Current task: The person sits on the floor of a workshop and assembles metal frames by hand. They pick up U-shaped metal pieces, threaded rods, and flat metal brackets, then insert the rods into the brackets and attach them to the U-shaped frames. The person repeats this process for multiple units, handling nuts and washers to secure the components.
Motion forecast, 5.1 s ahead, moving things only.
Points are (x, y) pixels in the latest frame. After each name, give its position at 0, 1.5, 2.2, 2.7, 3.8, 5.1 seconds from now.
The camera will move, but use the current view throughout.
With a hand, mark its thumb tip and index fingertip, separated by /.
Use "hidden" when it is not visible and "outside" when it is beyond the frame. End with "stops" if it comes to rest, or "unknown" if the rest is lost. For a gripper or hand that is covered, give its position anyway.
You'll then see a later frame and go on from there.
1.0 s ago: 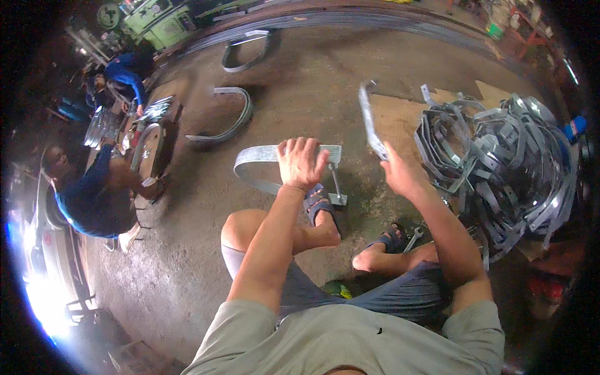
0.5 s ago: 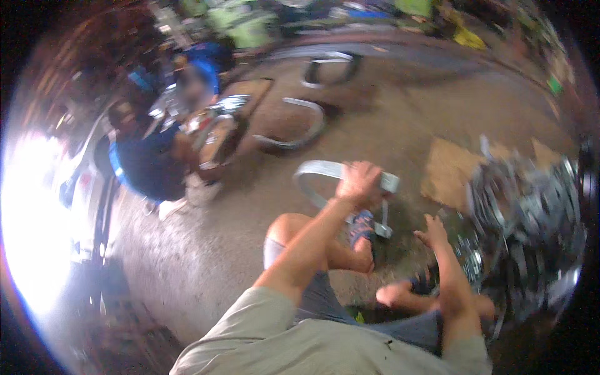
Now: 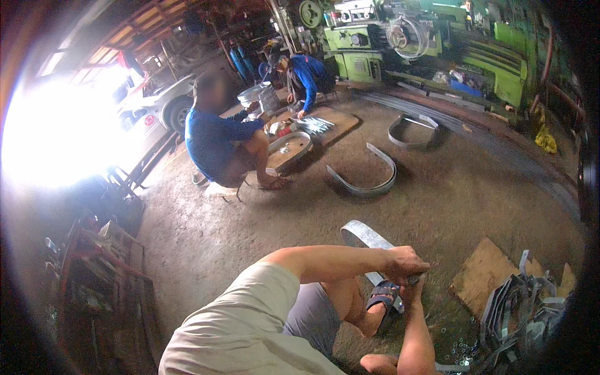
wide U-shaped metal band: (361, 231) (368, 224) (376, 227) (372, 227) (369, 228) (376, 226)
threaded metal rod: hidden (408, 293) (414, 291) (411, 290) (425, 285) (424, 321)
left hand: (403, 282)/(417, 270) (422, 281)/(431, 264) (413, 279)/(429, 258) (414, 281)/(418, 259) (409, 283)/(416, 263) (429, 255)/(424, 251)
right hand: (410, 272)/(408, 264) (422, 275)/(424, 272) (414, 275)/(419, 269) (414, 275)/(419, 270) (432, 273)/(432, 270) (457, 289)/(452, 293)

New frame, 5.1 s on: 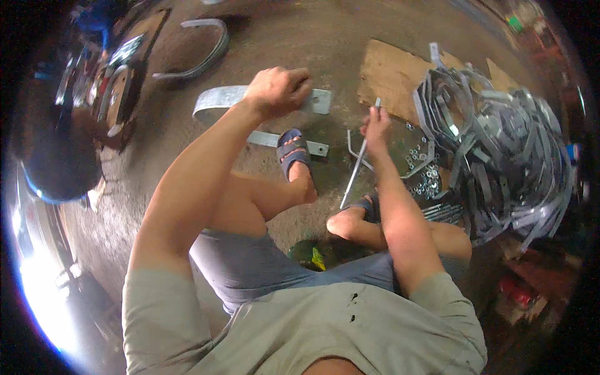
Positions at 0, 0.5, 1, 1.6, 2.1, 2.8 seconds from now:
wide U-shaped metal band: (216, 97) (228, 98) (220, 95) stops
angular bent metal bracket: (411, 175) (402, 179) (402, 174) (398, 140) (392, 98) (392, 82)
threaded metal rod: (360, 157) (330, 167) stops
left hand: (308, 86)/(299, 84) (315, 119)/(307, 92) (308, 106)/(303, 91) (312, 102)/(308, 89) (305, 103)/(298, 91) (302, 104)/(295, 91)
right hand: (374, 104)/(370, 110) (363, 163)/(372, 158) (365, 157)/(368, 152) (436, 83)/(438, 94) (387, 119)/(403, 113) (383, 105)/(401, 105)

